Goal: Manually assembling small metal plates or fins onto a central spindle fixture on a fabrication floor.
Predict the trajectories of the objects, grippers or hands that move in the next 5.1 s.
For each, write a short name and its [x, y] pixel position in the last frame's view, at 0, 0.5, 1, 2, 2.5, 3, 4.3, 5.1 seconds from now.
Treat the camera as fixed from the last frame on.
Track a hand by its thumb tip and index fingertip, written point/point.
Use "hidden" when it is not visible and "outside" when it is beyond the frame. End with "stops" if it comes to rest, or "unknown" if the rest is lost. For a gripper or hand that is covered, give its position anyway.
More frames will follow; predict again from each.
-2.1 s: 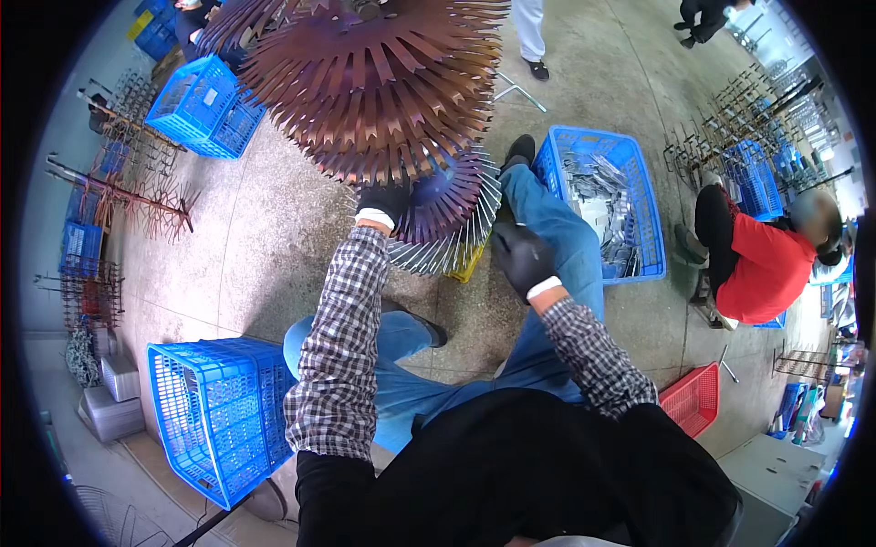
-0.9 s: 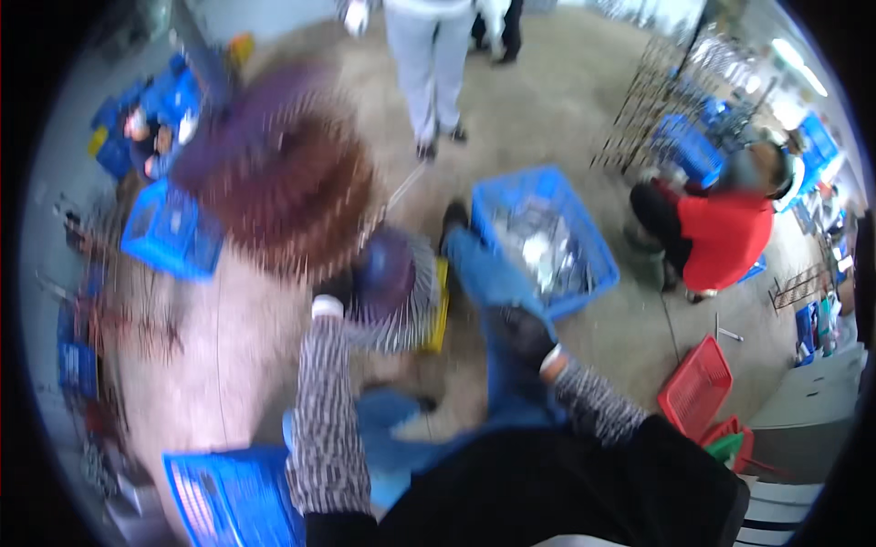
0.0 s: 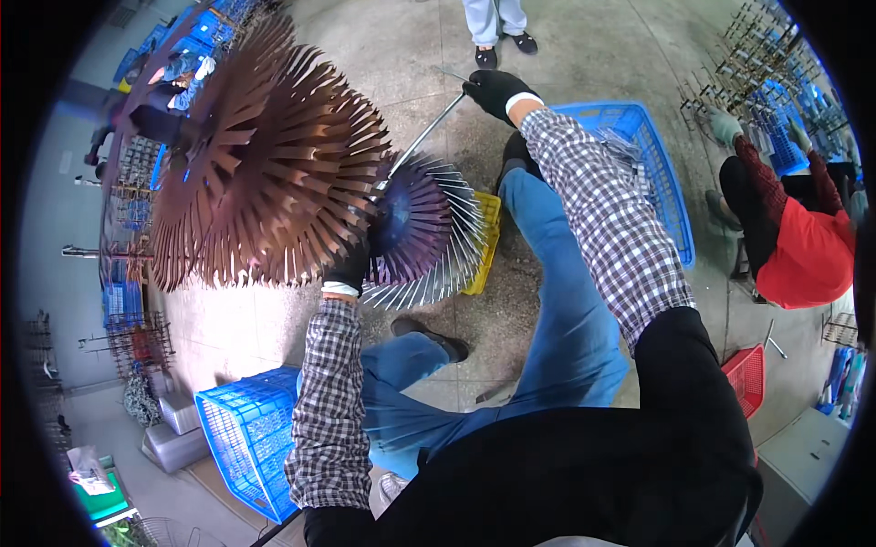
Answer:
flat metal plate: hidden hidden hidden hidden [629, 219] [605, 188] [600, 152] [557, 146]
flat metal plate: hidden hidden hidden hidden hidden hidden [574, 190] [521, 195]
left hand: [359, 232]/[351, 212] [366, 235]/[357, 218] [397, 204]/[380, 185] [382, 204]/[360, 200] [346, 222]/[346, 208] [330, 256]/[323, 237] [516, 244]/[532, 222] [581, 174]/[570, 163]
right hand: [470, 86]/[478, 87] [518, 93]/[516, 91] [553, 147]/[541, 170] [528, 188]/[526, 177] [633, 230]/[638, 215] [607, 206]/[608, 183] [619, 204]/[609, 178] [591, 220]/[590, 205]

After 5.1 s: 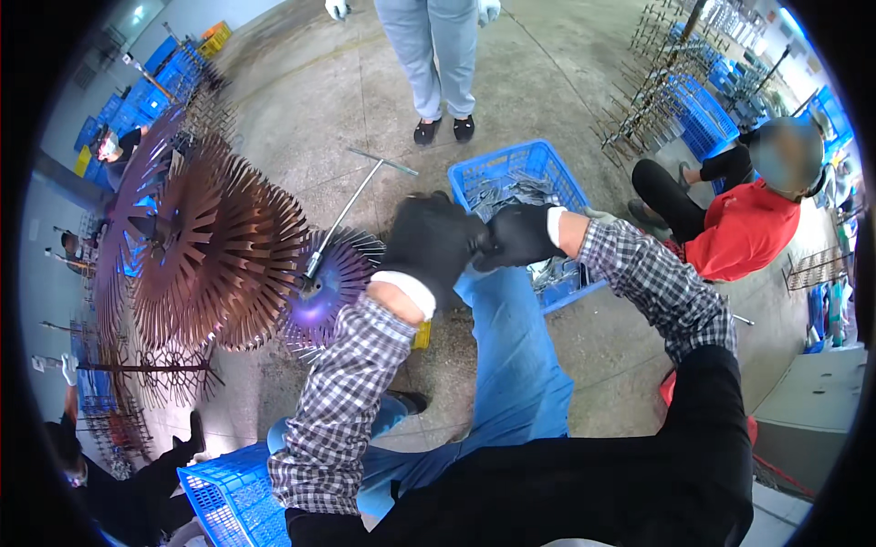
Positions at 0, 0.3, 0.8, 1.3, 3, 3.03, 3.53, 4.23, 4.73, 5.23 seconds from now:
flat metal plate: [451, 199] [441, 201] [441, 215] [443, 181] [446, 211] [446, 213] [444, 232] [435, 279] [393, 267] [388, 269]
flat metal plate: [424, 250] [410, 255] [414, 258] [431, 210] [420, 244] [425, 243] [302, 302] [386, 398] [390, 409] [391, 409]
left hand: [459, 221]/[451, 214] [429, 261]/[421, 237] [437, 270]/[434, 251] [457, 224]/[448, 207] [439, 262]/[428, 237] [442, 260]/[428, 233] [344, 322]/[339, 306] [421, 400]/[422, 383] [422, 406]/[424, 393] [424, 407]/[426, 394]
right hand: [490, 257]/[490, 245] [444, 211]/[457, 219] [444, 228]/[444, 226] [456, 199]/[456, 198] [452, 223]/[464, 232] [452, 224]/[465, 231] [446, 248]/[455, 244] [441, 291]/[446, 285] [404, 279]/[411, 271] [397, 278]/[411, 274]

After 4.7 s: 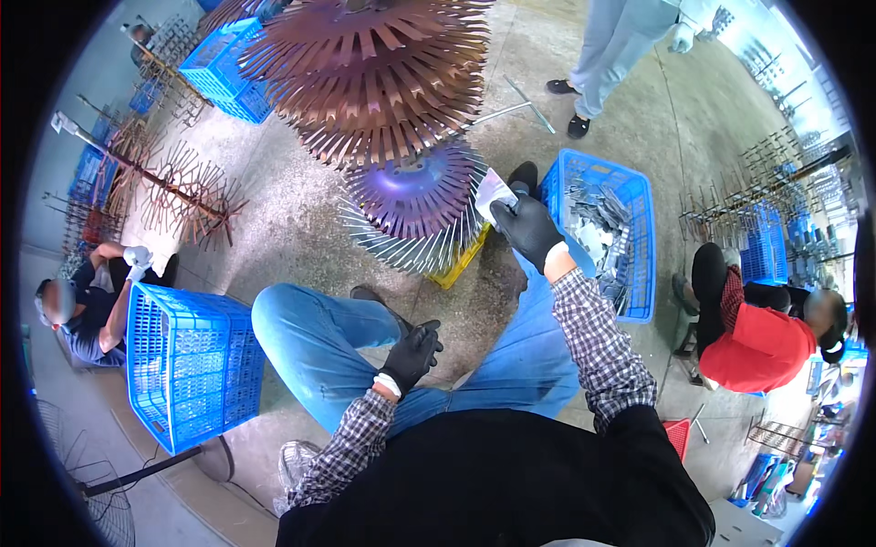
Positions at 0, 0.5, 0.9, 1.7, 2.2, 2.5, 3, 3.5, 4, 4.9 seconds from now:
flat metal plate: [494, 196] [489, 194] [485, 193] [483, 193] [486, 193] [486, 196] [490, 192] [494, 192] [459, 186] hidden
flat metal plate: [402, 323] [400, 323] [401, 320] [398, 316] [354, 253] [353, 233] [365, 208] [371, 201] hidden hidden
left hand: [436, 336]/[441, 325] [435, 338]/[441, 328] [432, 339]/[438, 325] [422, 333]/[429, 320] [364, 270]/[370, 248] [363, 234]/[359, 206] [379, 223]/[378, 196] [380, 222]/[384, 199] [349, 225]/[351, 201] [337, 214]/[350, 188]
right hand: [500, 210]/[506, 209] [495, 206]/[504, 211] [491, 209]/[504, 214] [487, 205]/[498, 212] [490, 207]/[501, 216] [489, 209]/[498, 209] [493, 209]/[505, 212] [492, 207]/[506, 211] [453, 208]/[461, 207] [601, 274]/[604, 284]

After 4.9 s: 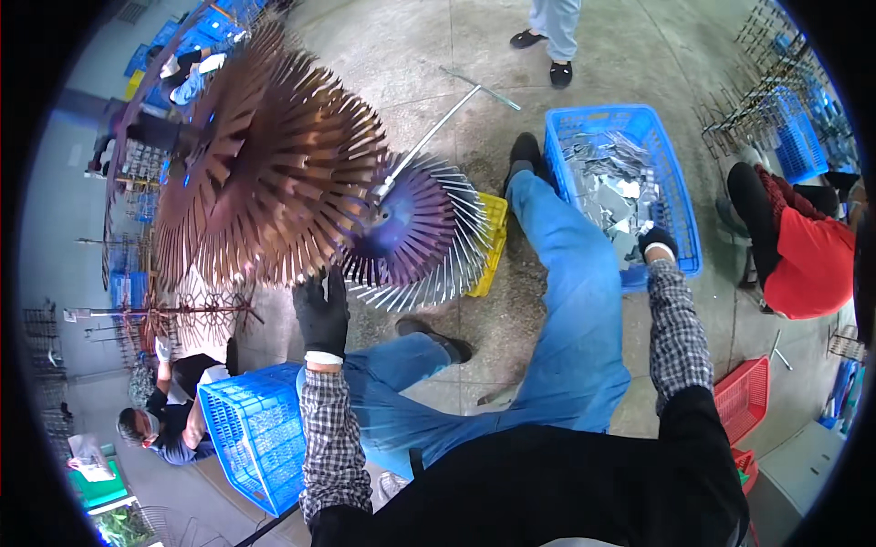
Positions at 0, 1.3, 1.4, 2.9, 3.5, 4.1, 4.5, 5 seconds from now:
T-handle socket wrench: [428, 135] [440, 118] [437, 117] [450, 141] [472, 138] [496, 133] [489, 128] [498, 137]
spindle rack with finned discs: [294, 185] [307, 176] [302, 178] [303, 163] [290, 175] [307, 168] [293, 172] [270, 178]
left hand: [344, 279]/[345, 252] [388, 236]/[375, 233] [383, 240]/[373, 230] [369, 215]/[367, 195] [362, 219]/[349, 202] [369, 209]/[373, 186] [359, 217]/[360, 197] [360, 211]/[361, 196]
right hand: [647, 231]/[653, 239] [476, 78]/[491, 98] [474, 77]/[489, 97] [539, 106]/[533, 126] [539, 111]/[535, 132] [536, 110]/[529, 128] [528, 102]/[526, 116] [514, 116]/[513, 113]

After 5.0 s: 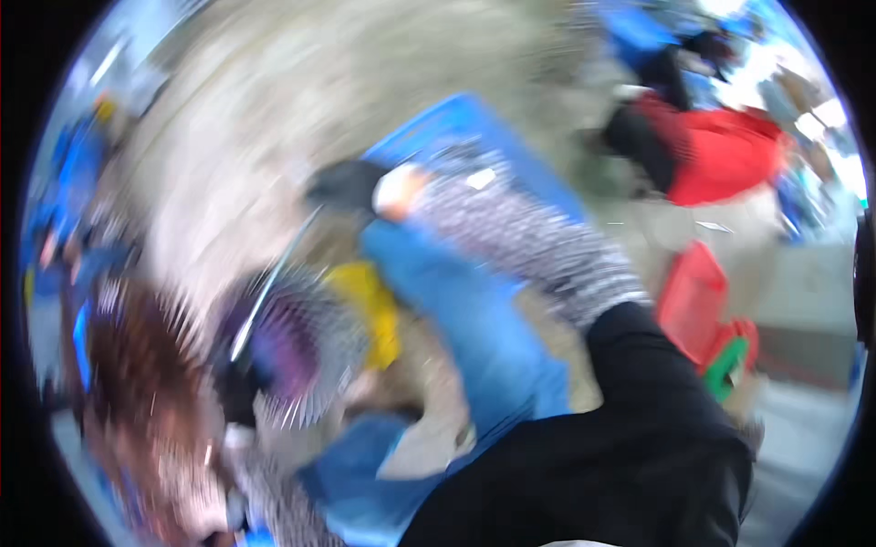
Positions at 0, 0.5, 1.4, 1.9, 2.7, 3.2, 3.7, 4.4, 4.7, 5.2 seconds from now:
T-handle socket wrench: [274, 276] [281, 259] [288, 266] [275, 286] [282, 271] [279, 270] [288, 269] [285, 271] [295, 270] [285, 279]
spindle rack with finned discs: [157, 390] [157, 341] [176, 362] [164, 393] [150, 354] [144, 354] [156, 353] [160, 367] [169, 371] [176, 360]
left hand: [248, 357]/[242, 342] [238, 345]/[232, 325] [258, 354]/[243, 347] [257, 355]/[242, 339] [239, 352]/[229, 330] [241, 357]/[232, 336] [243, 351]/[237, 331] [245, 355]/[234, 330] [250, 354]/[244, 349] [261, 354]/[234, 348]
right hand: [317, 199]/[317, 194] [316, 194]/[323, 198] [336, 186]/[328, 189] [322, 208]/[322, 204] [325, 211]/[324, 208] [323, 213]/[322, 210] [326, 217]/[323, 210] [333, 215]/[328, 211] [352, 218]/[345, 208] [344, 218]/[331, 212]

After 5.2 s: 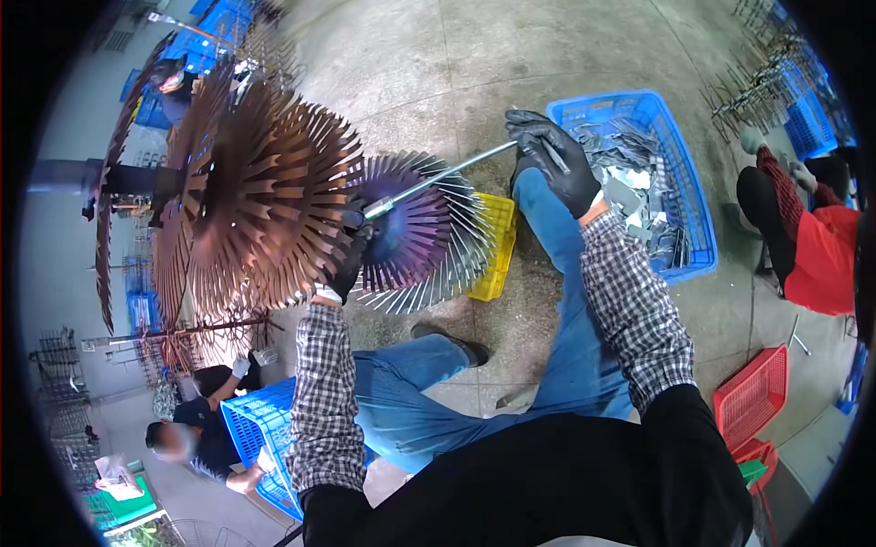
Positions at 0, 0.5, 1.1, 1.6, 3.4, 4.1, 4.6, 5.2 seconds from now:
T-handle socket wrench: [445, 174] [445, 174] [445, 174] [458, 166] [473, 153] [478, 152] [430, 176] [457, 176]
spindle rack with finned discs: [276, 205] [275, 202] [274, 206] [280, 201] [326, 163] [332, 159] [251, 211] [240, 206]
left hand: [365, 234]/[342, 217] [368, 231]/[340, 219] [366, 233]/[340, 218] [377, 221]/[364, 206] [412, 232]/[387, 217] [415, 225]/[390, 209] [374, 240]/[368, 235] [365, 224]/[357, 203]

